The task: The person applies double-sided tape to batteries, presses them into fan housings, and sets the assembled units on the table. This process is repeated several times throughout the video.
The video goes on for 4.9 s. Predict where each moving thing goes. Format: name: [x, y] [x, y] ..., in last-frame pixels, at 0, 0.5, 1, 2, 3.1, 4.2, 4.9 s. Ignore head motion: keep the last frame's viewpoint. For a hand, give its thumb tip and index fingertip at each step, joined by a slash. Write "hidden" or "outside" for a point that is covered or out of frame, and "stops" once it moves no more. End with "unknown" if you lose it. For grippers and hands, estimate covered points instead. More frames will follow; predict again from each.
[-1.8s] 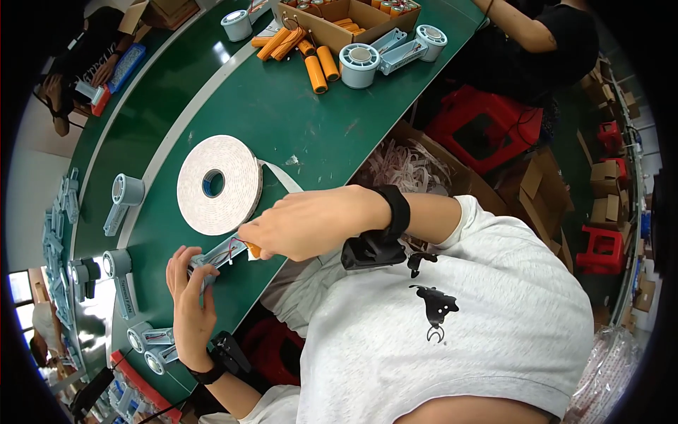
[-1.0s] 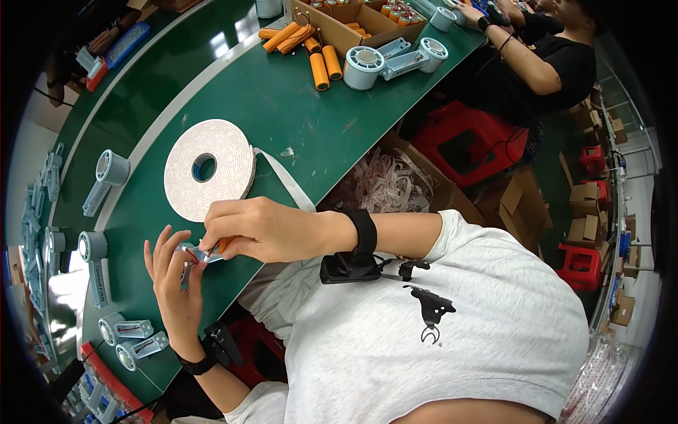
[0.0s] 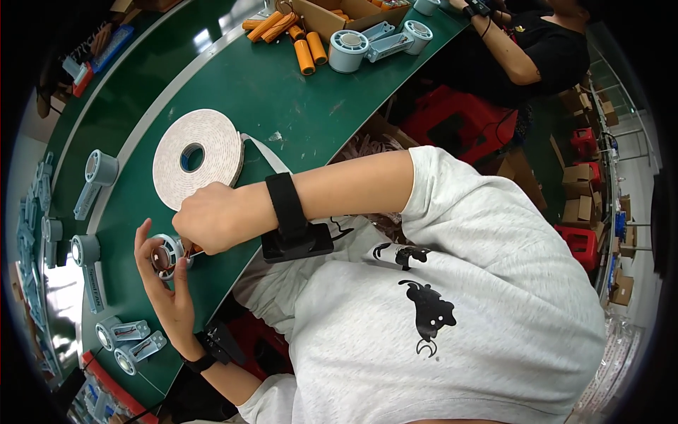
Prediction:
white double-sided tape roll: [197, 160] [197, 160] [197, 160] [136, 187] [165, 216] [150, 290] [163, 283]
light blue fan housing: [172, 254] [123, 80] outside stops
light blue fan housing: [96, 179] [96, 179] [96, 179] [96, 179] [96, 179] [101, 181] [174, 189]
orange battery with wire: [196, 247] [134, 72] [188, 39] [188, 39] [188, 39] hidden hidden
orange battery with wire: [304, 57] [301, 74] [298, 96] [263, 91] [214, 117] [75, 217] [214, 203]
left hand: [180, 254]/[165, 235] [96, 114]/[84, 102] [217, 197]/[189, 164] [136, 196]/[129, 183] [214, 226]/[163, 217] [166, 293]/[153, 290] [162, 217]/[157, 172]
right hand: [207, 244]/[203, 241] [294, 65]/[297, 59] [279, 119]/[288, 107] [245, 119]/[241, 114] [203, 101]/[192, 109] [84, 224]/[88, 223] [230, 208]/[227, 197]

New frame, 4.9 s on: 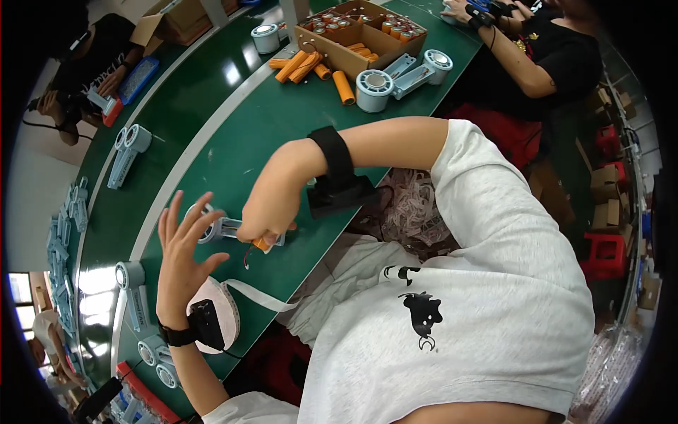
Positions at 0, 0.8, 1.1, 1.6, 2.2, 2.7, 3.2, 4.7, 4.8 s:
white double-sided tape roll: [215, 315] [215, 315] [215, 315] [215, 315] [215, 315] [215, 315] [200, 290] [209, 239] [207, 242]
light blue fan housing: [220, 226] [262, 201] [257, 200] [249, 206] [244, 163] [221, 99] stops
orange battery with wire: [262, 243] [277, 211] [254, 174] [235, 202] [224, 195] hidden hidden hidden hidden
orange battery with wire: [343, 87] [343, 87] [343, 87] [343, 87] [343, 87] [292, 156] [236, 251] [237, 193] [248, 162]
left hand: [210, 250]/[204, 211] [227, 226]/[229, 206] [229, 226]/[233, 203] [223, 227]/[215, 226] [196, 222]/[188, 216] [135, 198]/[126, 183] [225, 302]/[186, 291] [220, 230]/[174, 224] [209, 230]/[166, 228]
right hand: [275, 245]/[271, 234] [263, 200]/[256, 199] [251, 179]/[238, 151] [240, 203]/[226, 202] [247, 165]/[235, 150] [317, 89]/[327, 72] [229, 278]/[229, 255] [221, 209]/[219, 194] [222, 182]/[223, 179]

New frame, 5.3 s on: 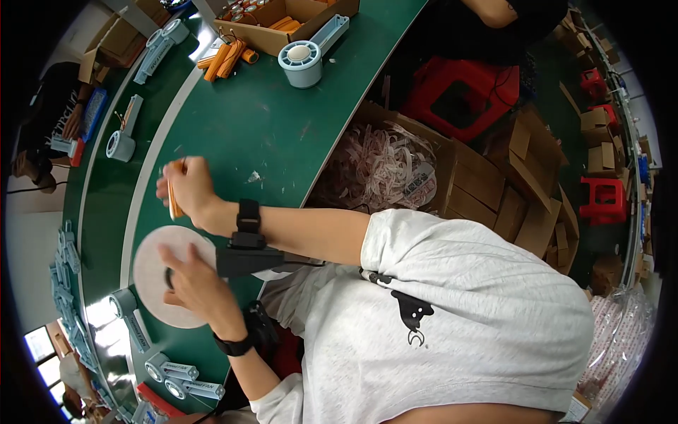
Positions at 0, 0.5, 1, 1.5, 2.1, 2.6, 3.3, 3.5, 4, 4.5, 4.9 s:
white double-sided tape roll: [175, 276] [166, 294] stops
light blue fan housing: [163, 47] [163, 47] [161, 40] [161, 31] [211, 186] [239, 202] [244, 188] [237, 187] [228, 185] [238, 180] [245, 179]
light blue fan housing: [154, 42] [154, 42] [153, 36] [135, 32] [135, 230] stops
orange battery with wire: [176, 191] [194, 115] [189, 119] [199, 107] [272, 148] [285, 234] [259, 182] [266, 181] [252, 187] [257, 181] [266, 176]
left hand: [188, 256]/[162, 253] [133, 190]/[127, 169] [163, 49]/[152, 47] [132, 62]/[129, 59] [203, 219]/[194, 229] [214, 225]/[222, 207] [245, 198]/[240, 190] [244, 194]/[234, 190] [236, 194]/[220, 196] [232, 200]/[223, 188] [218, 208]/[223, 171]
right hand: [162, 155]/[161, 162] [181, 97]/[176, 111] [175, 114]/[173, 119] [186, 101]/[186, 105] [239, 133]/[235, 137] [279, 243]/[282, 230] [250, 172]/[246, 149] [262, 186]/[258, 164] [256, 196]/[246, 181] [261, 184]/[240, 167] [266, 190]/[238, 176]

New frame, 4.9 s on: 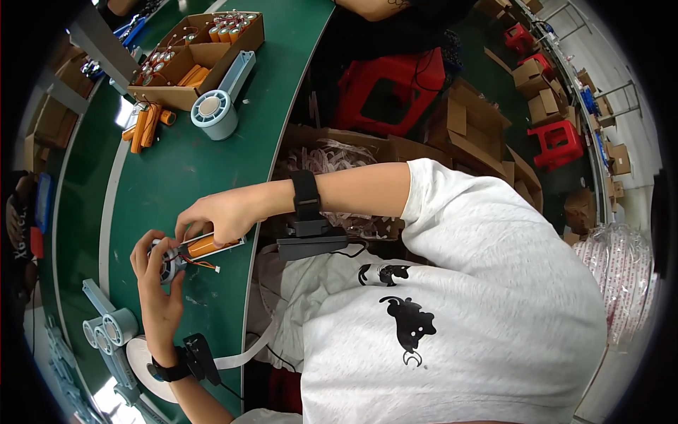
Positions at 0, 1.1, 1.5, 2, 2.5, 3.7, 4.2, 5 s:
white double-sided tape roll: [157, 369] [157, 369] [160, 372] [134, 367] [128, 373] [157, 382] [172, 416] [172, 416]
light blue fan housing: [189, 253] [73, 228] stops
light blue fan housing: [111, 315] [111, 315] [111, 315] [111, 315] [111, 315] [111, 315] [114, 309] [182, 329]
orange battery with wire: [207, 246] [73, 210] [73, 210] hidden hidden hidden hidden hidden
orange battery with wire: hidden [181, 292] [195, 385] [175, 332] [163, 309] [119, 305] [73, 291] [196, 326]
left hand: [178, 278]/[171, 242] [202, 393]/[164, 379] [183, 388]/[157, 378] [137, 389]/[121, 339] [127, 365]/[126, 352] [170, 351]/[178, 359] [138, 354]/[130, 361] [185, 339]/[169, 323]
right hand: [217, 249]/[188, 241] [195, 306]/[191, 301] [206, 380]/[203, 361] [186, 344]/[188, 329] [156, 298]/[176, 301] [108, 275]/[110, 272] [80, 287]/[81, 280] [185, 315]/[175, 318]

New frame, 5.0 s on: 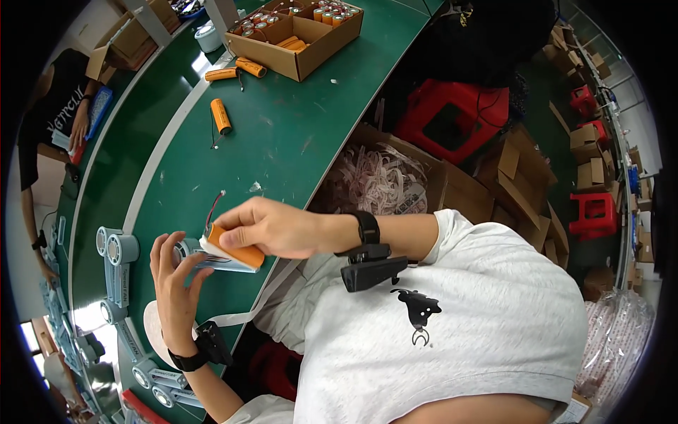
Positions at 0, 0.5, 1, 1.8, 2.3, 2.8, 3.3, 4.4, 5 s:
white double-sided tape roll: [164, 331] [164, 331] [164, 331] [164, 331] [164, 331] [164, 331] [176, 334] [139, 281] [161, 258]
light blue fan housing: [207, 258] [202, 255] [206, 250] [199, 263] [194, 253] [126, 158] [160, 84] stops
orange battery with wire: [235, 246] [214, 239] [216, 228] [211, 251] [216, 239] [130, 138] [170, 65] stops
orange battery with wire: [220, 116] [220, 116] [220, 116] [220, 116] [220, 116] [197, 114] [211, 147] [175, 251] [174, 196]
left hand: [201, 273]/[192, 250] [203, 261]/[204, 250] [207, 260]/[205, 255] [185, 259]/[185, 245] [187, 263]/[175, 234] [119, 173]/[101, 163] [201, 357]/[176, 345] [143, 278]/[141, 263] [160, 250]/[169, 257]
right hand: [220, 241]/[205, 244] [211, 245]/[193, 220] [214, 230]/[196, 213] [216, 239]/[208, 248] [227, 225]/[220, 216] [198, 127]/[200, 115] [210, 164]/[212, 153] [174, 259]/[169, 241] [162, 185]/[158, 193]

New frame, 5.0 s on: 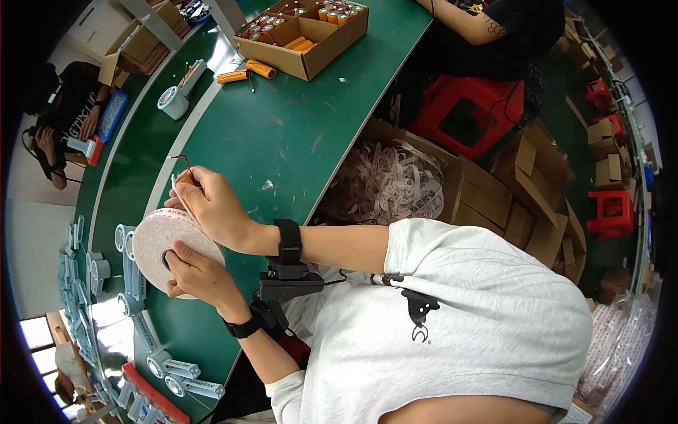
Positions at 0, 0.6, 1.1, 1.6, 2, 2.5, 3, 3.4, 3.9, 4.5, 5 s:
white double-sided tape roll: [176, 252] [203, 335] [203, 335] [203, 335] [203, 335] [203, 335] [203, 335] [203, 335] [203, 335] [193, 315] [141, 301]
light blue fan housing: [135, 257] [137, 251] [174, 251] [200, 236] [199, 232] [193, 235] [176, 244] [171, 205] [158, 114] stops
orange battery with wire: [189, 194] [136, 296] [200, 264] [125, 213] [198, 202] [197, 221] [193, 232] [186, 195] [167, 97] stops
orange battery with wire: [261, 69] [261, 69] [261, 69] [261, 69] [261, 69] [261, 69] [261, 69] [261, 69] [232, 156] [214, 302] [254, 233]
left hand: [176, 245]/[185, 252] [158, 330]/[158, 335] [181, 273]/[168, 232] [194, 254]/[187, 234] [197, 244]/[192, 240] [190, 242]/[186, 234] [189, 256]/[181, 238] [173, 243]/[167, 211] [149, 165]/[127, 138] [226, 331]/[193, 319] [128, 320]/[136, 287]
right hand: [177, 184]/[174, 192] [143, 302]/[153, 297] [212, 266]/[217, 250] [134, 238]/[136, 232] [205, 215]/[191, 207] [208, 228]/[195, 231] [211, 236]/[199, 237] [202, 194]/[197, 183] [244, 85]/[244, 83] [220, 315]/[223, 302] [245, 254]/[243, 232]

